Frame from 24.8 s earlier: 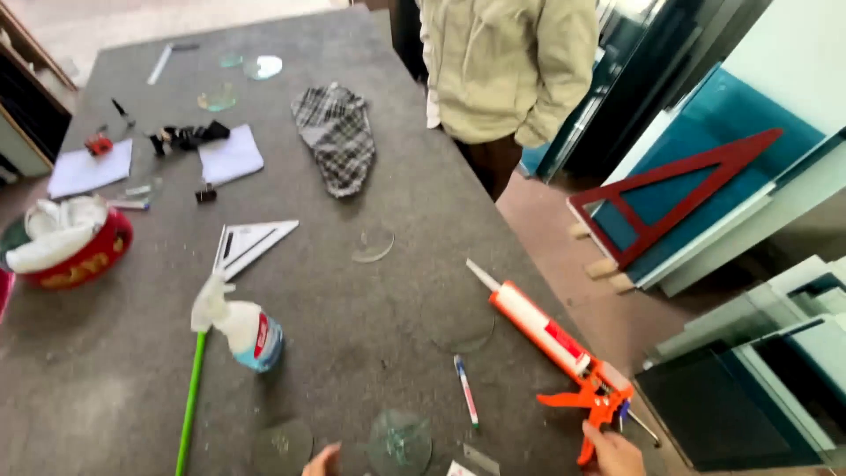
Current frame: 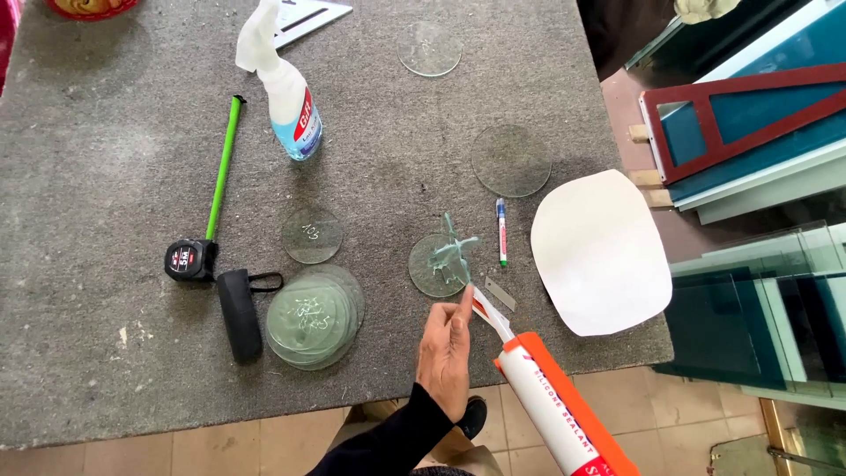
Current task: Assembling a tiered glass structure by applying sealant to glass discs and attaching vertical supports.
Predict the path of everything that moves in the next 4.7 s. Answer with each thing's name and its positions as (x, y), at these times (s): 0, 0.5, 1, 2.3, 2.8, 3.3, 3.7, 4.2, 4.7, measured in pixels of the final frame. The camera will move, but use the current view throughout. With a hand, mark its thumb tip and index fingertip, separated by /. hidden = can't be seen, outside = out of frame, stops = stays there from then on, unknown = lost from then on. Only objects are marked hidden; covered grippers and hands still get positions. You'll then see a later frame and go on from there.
orange caulking gun with sealant tube: hidden hidden (629, 264) (607, 243) stops
glass disc with crossed upright glass supports: (444, 260) (444, 260) (444, 260) (444, 260) (441, 258) (464, 273) (471, 278) (476, 279) (478, 294)
left hand: (457, 320)/(468, 282) (564, 379)/(542, 329) (572, 228)/(552, 196) (465, 291)/(377, 252) (455, 274)/(409, 229) (473, 291)/(430, 242) (483, 307)/(427, 244) (491, 304)/(431, 247) (476, 321)/(440, 242)

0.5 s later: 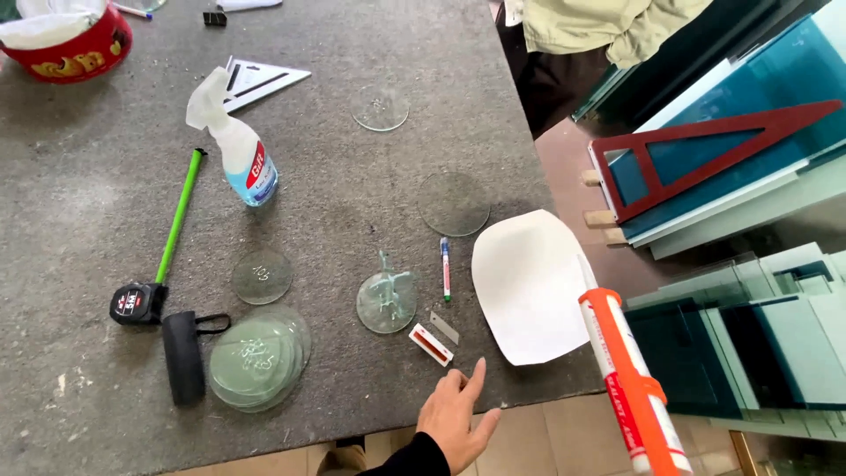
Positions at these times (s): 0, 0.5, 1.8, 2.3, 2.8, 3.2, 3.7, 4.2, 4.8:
orange caulking gun with sealant tube: hidden (566, 296) (535, 276) stops
glass disc with crossed upright glass supports: (387, 296) (387, 296) (387, 296) (382, 294) (392, 306) (393, 309) (394, 310) (399, 324) (415, 341)
left hand: (500, 408)/(482, 360) (511, 264)/(492, 235) (406, 326)/(322, 291) (398, 309)/(354, 268) (407, 324)/(369, 279) (411, 337)/(362, 281) (416, 334)/(364, 284) (400, 350)/(369, 278) (413, 366)/(412, 289)

